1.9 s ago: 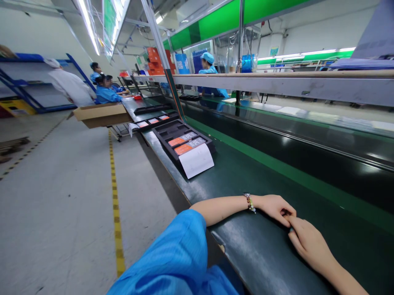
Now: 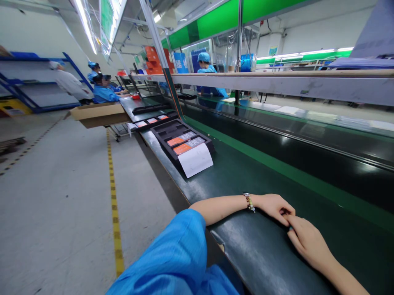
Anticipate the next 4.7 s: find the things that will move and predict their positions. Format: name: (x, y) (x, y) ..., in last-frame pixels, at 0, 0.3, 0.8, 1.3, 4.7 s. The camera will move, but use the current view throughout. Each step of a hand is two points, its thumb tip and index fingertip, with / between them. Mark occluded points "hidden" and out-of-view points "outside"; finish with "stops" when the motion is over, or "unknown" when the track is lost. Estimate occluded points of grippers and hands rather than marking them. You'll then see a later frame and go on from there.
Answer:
right hand: (291, 227)/(285, 225) (291, 227)/(285, 224) (291, 228)/(285, 223) (291, 227)/(285, 223) outside

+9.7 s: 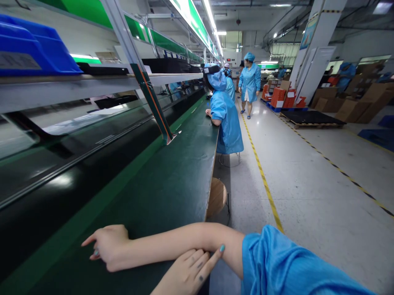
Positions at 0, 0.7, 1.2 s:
left hand: (199, 269)/(219, 249) (204, 264)/(222, 247) (211, 253)/(224, 237)
right hand: (92, 248)/(86, 245) (95, 245)/(89, 242) (67, 271)/(61, 282)

